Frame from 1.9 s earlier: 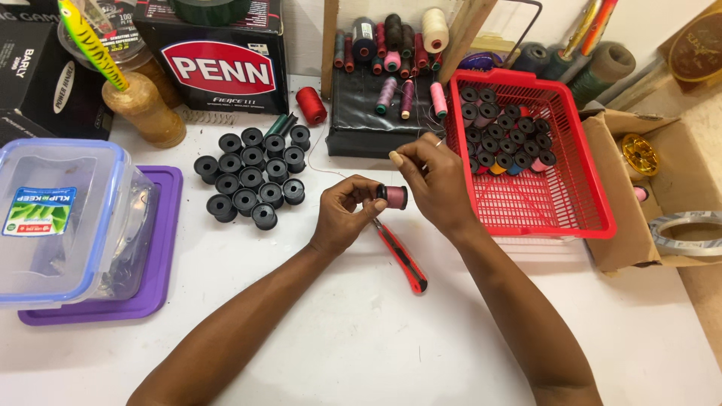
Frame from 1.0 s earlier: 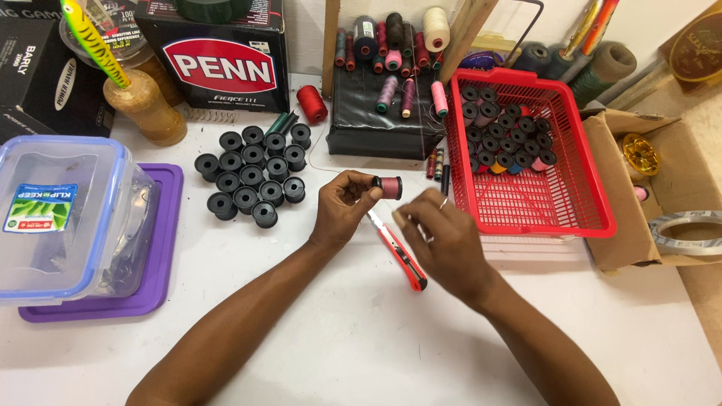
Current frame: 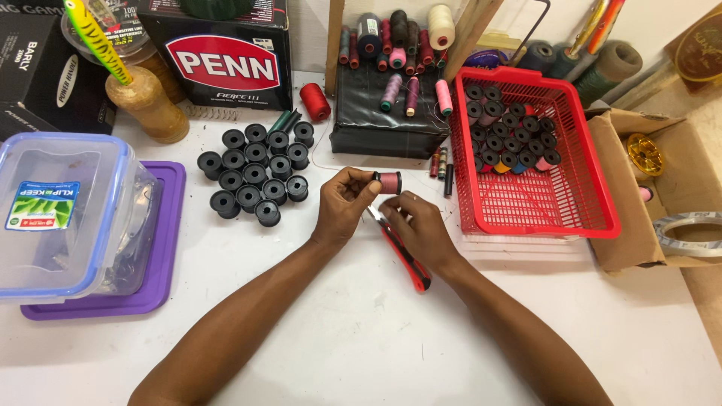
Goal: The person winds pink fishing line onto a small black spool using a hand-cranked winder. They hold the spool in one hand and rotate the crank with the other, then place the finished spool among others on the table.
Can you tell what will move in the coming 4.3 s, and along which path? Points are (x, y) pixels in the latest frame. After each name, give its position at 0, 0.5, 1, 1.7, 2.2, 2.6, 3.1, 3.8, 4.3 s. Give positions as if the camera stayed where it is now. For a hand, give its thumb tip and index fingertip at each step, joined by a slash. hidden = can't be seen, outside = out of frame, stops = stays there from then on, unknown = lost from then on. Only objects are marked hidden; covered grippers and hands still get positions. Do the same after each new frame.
small black spool with pink line: (388, 183) (392, 188) (392, 188) (390, 185) (392, 189) (404, 197) (392, 185) (395, 189) (398, 195)
left hand: (378, 183)/(375, 178) (386, 187)/(378, 183) (381, 186)/(377, 182) (380, 184)/(375, 183) (384, 185)/(381, 183) (401, 205)/(393, 183) (384, 188)/(380, 174) (390, 192)/(382, 178) (393, 197)/(387, 182)
right hand: (385, 208)/(384, 209) (404, 184)/(406, 188) (386, 155)/(386, 156) (398, 202)/(397, 204) (399, 162)/(395, 168) (405, 166)/(401, 172) (387, 201)/(380, 206) (412, 199)/(413, 203) (393, 160)/(394, 158)

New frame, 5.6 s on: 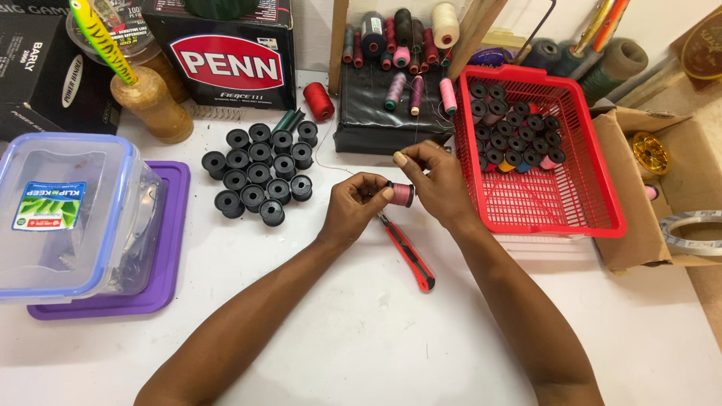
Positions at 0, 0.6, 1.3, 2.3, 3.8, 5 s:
small black spool with pink line: (399, 194) (403, 201) (388, 178) (394, 186) stops
left hand: (392, 190)/(387, 187) (398, 201)/(393, 189) (378, 176)/(374, 169) (388, 183)/(381, 178) stops
right hand: (396, 155)/(397, 158) (403, 166)/(400, 172) (388, 201)/(384, 203) (404, 152)/(406, 157) (408, 188)/(407, 191) (389, 204)/(387, 210)

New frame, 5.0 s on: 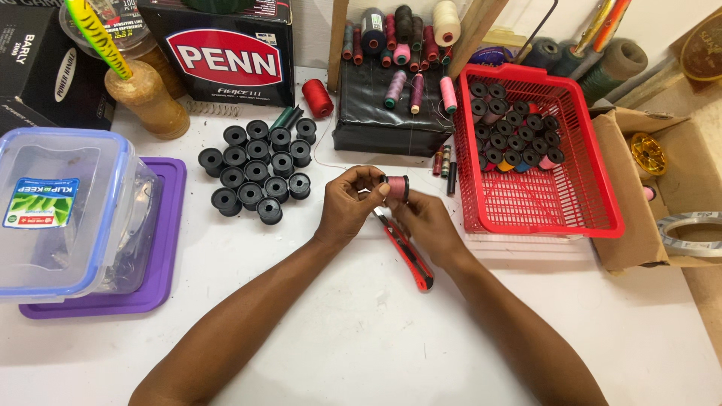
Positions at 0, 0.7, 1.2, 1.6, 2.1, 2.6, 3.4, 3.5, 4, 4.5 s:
left hand: (388, 185)/(381, 176) (394, 197)/(388, 179) (386, 189)/(381, 175) (387, 189)/(381, 177) (391, 196)/(385, 182) (387, 193)/(382, 179) (397, 201)/(390, 185) (397, 202)/(390, 184) (389, 195)/(384, 180) (391, 192)/(384, 181)
right hand: (389, 203)/(387, 209) (415, 156)/(417, 158) (388, 209)/(387, 212) (406, 221)/(404, 220) (401, 139)/(403, 146) (388, 205)/(384, 208) (412, 153)/(415, 160) (407, 150)/(407, 158) (394, 206)/(388, 209) (411, 189)/(412, 195)

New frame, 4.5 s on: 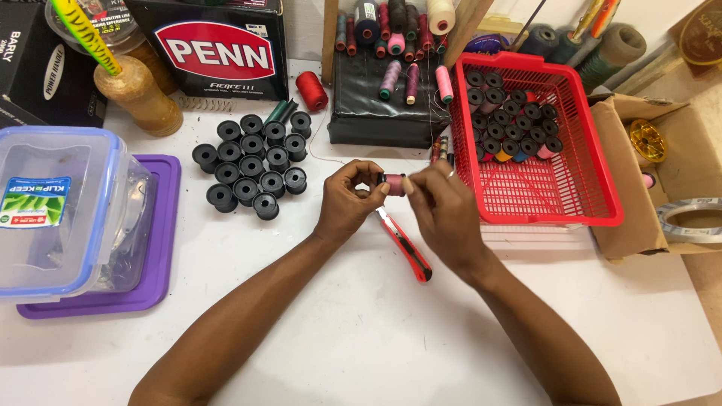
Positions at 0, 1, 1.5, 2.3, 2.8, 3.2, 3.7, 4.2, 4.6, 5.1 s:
small black spool with pink line: (393, 185) (391, 182) (394, 191) (399, 194) (384, 175) (398, 198) (393, 191) (389, 185) (394, 192) (391, 183)
left hand: (388, 185)/(380, 174) (383, 177)/(375, 176) (390, 183)/(382, 183) (392, 194)/(387, 185) (378, 178)/(371, 167) (395, 201)/(389, 185) (388, 193)/(382, 178) (387, 189)/(378, 173) (391, 197)/(385, 180) (387, 190)/(381, 173)
right hand: (408, 181)/(409, 187) (392, 210)/(387, 212) (405, 172)/(405, 176) (395, 170)/(391, 174) (390, 218)/(390, 217) (425, 179)/(425, 182) (397, 195)/(397, 201) (410, 212)/(410, 212) (405, 149)/(405, 153) (390, 209)/(386, 213)

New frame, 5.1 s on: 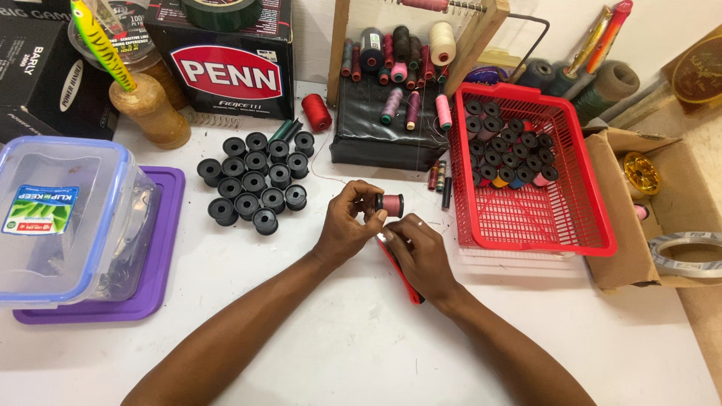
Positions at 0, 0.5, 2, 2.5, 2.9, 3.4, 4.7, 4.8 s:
small black spool with pink line: (389, 205) (395, 212) (392, 192) (388, 189) (391, 195) (389, 193) (404, 192) (404, 191)
left hand: (384, 211)/(380, 194) (390, 217)/(386, 199) (390, 198)/(385, 181) (385, 196)/(380, 179) (391, 198)/(384, 183) (387, 196)/(381, 181) (403, 202)/(398, 177) (400, 203)/(397, 175)
right hand: (387, 230)/(383, 234) (405, 188)/(403, 192) (393, 169)/(395, 174) (394, 219)/(393, 222) (411, 162)/(411, 171) (390, 201)/(388, 208) (397, 164)/(394, 173) (394, 167)/(390, 175)

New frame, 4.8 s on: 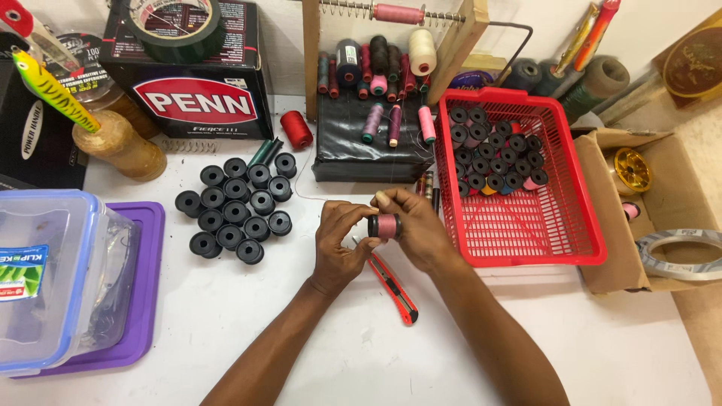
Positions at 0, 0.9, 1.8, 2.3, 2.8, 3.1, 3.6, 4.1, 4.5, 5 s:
right hand: (376, 193)/(372, 200) (399, 220)/(401, 226) (376, 230)/(373, 238) (395, 246)/(395, 252) (386, 191)/(384, 194) (376, 215)/(373, 215) (382, 258)/(377, 263) (389, 191)/(389, 198) (380, 223)/(375, 223) (385, 259)/(382, 262)

